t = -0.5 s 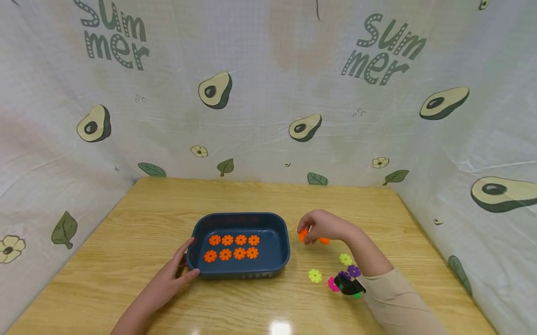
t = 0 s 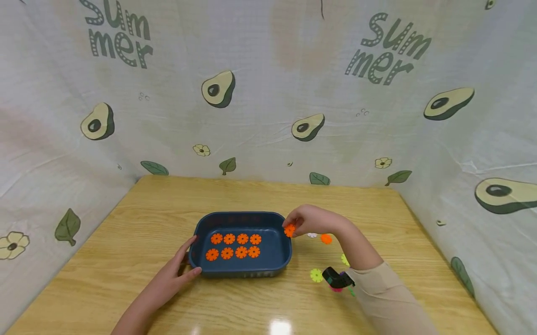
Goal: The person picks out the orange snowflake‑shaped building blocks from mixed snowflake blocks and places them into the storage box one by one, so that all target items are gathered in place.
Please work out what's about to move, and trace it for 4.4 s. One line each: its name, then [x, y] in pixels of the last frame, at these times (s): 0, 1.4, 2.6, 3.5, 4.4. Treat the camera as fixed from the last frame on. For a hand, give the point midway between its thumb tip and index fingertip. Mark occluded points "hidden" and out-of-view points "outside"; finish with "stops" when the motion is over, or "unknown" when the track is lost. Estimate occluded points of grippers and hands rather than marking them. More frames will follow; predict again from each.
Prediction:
orange snowflake block: [289, 230] [268, 236] stops
right hand: [289, 236] [268, 243] [268, 244] [269, 248] [269, 242]

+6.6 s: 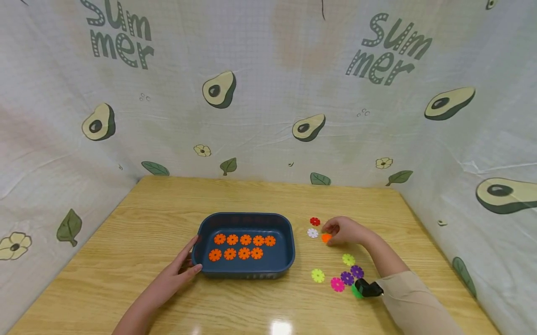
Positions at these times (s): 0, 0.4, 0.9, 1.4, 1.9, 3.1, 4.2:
orange snowflake block: [326, 237] [326, 237] [325, 236] [325, 236] [325, 237] [307, 239] [274, 244]
right hand: [328, 242] [329, 241] [329, 241] [329, 241] [329, 242] [308, 240] [276, 249]

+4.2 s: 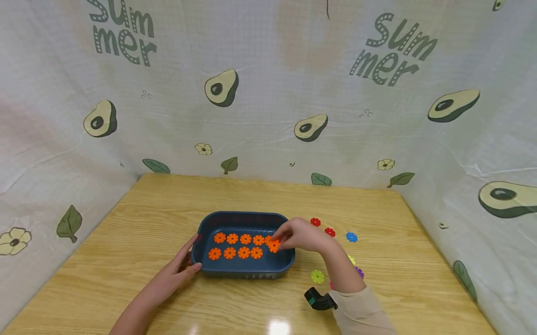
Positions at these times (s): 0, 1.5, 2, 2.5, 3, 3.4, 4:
right hand: [276, 249] [268, 257] stops

